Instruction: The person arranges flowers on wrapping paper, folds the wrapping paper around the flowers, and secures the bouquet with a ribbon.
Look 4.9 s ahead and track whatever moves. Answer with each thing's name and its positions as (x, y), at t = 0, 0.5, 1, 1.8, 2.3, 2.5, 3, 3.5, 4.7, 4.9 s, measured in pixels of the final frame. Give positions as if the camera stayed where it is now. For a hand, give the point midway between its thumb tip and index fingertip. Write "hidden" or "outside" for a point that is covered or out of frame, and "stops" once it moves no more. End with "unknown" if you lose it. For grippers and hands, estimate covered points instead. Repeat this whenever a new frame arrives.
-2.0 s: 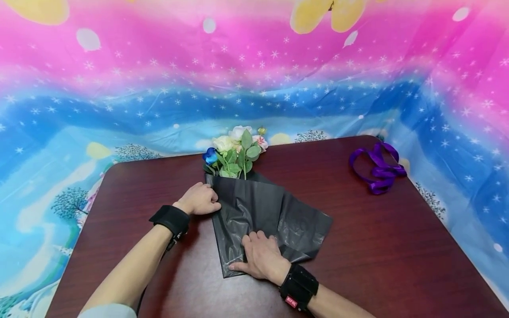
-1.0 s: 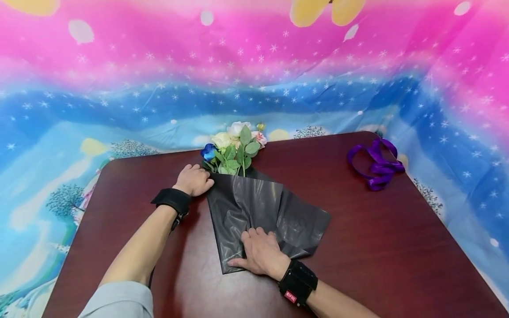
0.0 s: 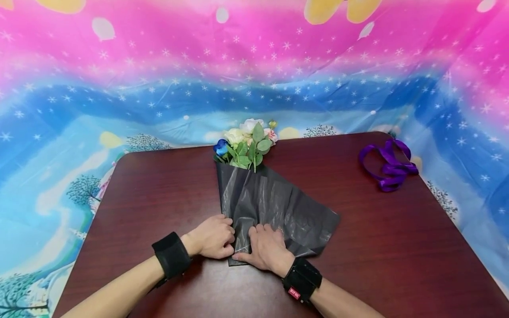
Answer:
black wrapping paper: (266, 210) (266, 211) (266, 212) (266, 211) (266, 213) (267, 212) (268, 215) (268, 215) (274, 214) (275, 215)
left hand: (225, 246) (225, 213) (220, 183) (229, 204) (252, 243) (256, 245) (258, 244) (257, 245) (266, 247) (270, 247)
right hand: (245, 249) (245, 249) (245, 249) (246, 249) (253, 253) (256, 252) (312, 235) (331, 242) (297, 250) (297, 251)

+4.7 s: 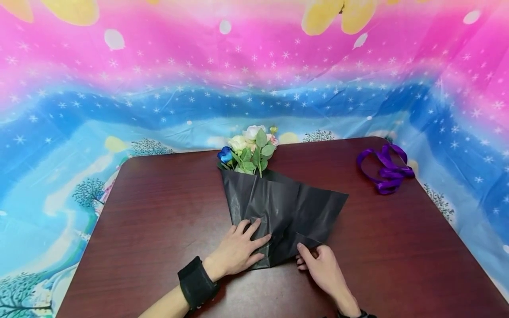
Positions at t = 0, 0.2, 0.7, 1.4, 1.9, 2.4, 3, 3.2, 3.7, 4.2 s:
black wrapping paper: (275, 215) (276, 216) (261, 214) (260, 216) (260, 217) (259, 217) (255, 215) stops
bunch of artificial flowers: (249, 151) (251, 153) (252, 152) (261, 152) stops
left hand: (267, 247) (271, 248) (268, 249) (264, 252) (225, 223) (230, 214) (260, 232) (262, 235) (267, 248) (271, 242)
right hand: (298, 250) (297, 251) (263, 243) (252, 254) (249, 255) (240, 255) (255, 249) (266, 244) (271, 253) (267, 253)

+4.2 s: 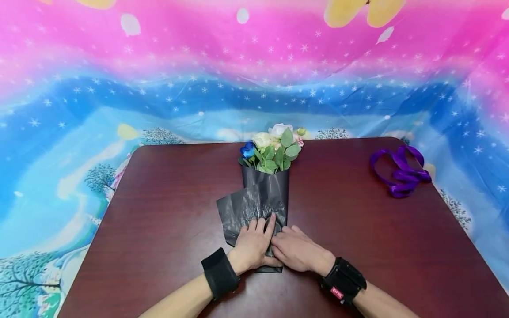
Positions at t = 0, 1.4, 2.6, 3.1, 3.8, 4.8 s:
left hand: (278, 240) (283, 245) (284, 251) (283, 249) (282, 242) (259, 242)
right hand: (274, 250) (285, 223) (293, 200) (296, 186) (301, 208) (288, 222)

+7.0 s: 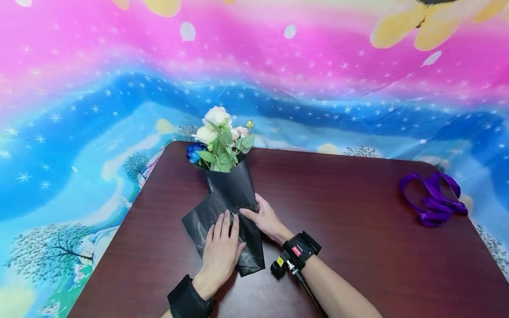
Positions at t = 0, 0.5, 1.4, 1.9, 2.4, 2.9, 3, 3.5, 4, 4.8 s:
black wrapping paper: (231, 216) (220, 216) stops
bunch of artificial flowers: (221, 141) (209, 148) (213, 155) stops
left hand: (241, 231) (231, 229) (230, 230) (230, 230) (226, 223) (248, 207) (254, 207) (283, 209) (299, 214) (320, 221)
right hand: (241, 204) (229, 204) (236, 199) (236, 202) (240, 204) (263, 202) (271, 201) (307, 202) (332, 204) (362, 206)

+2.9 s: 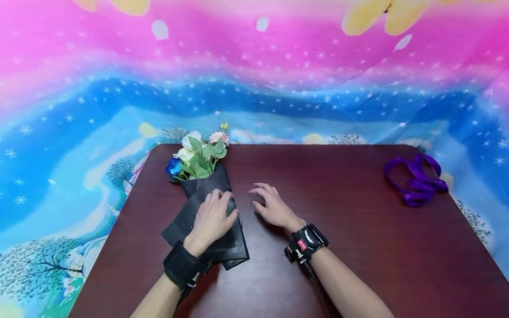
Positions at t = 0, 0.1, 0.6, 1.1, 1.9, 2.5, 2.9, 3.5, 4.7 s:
left hand: (235, 204) (241, 203) (270, 203) (287, 206) (307, 211) (315, 205) (324, 196) (333, 194) (321, 194)
right hand: (251, 197) (259, 196) (294, 194) (318, 194) (348, 194) (372, 188) (389, 184) (405, 177) (414, 190)

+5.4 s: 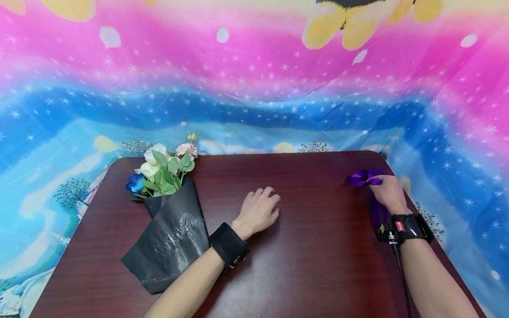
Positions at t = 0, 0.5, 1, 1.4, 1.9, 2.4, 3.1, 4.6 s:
purple satin ribbon: (370, 185) (344, 189) (300, 193) (272, 211) (256, 222) (254, 226) (262, 225) (263, 224)
left hand: (279, 204) (265, 205) (240, 204) (229, 205) (229, 208) (230, 210) (242, 213) (235, 206)
right hand: (372, 182) (348, 184) (309, 190) (279, 210) (261, 232) (264, 236) (273, 227) (289, 188)

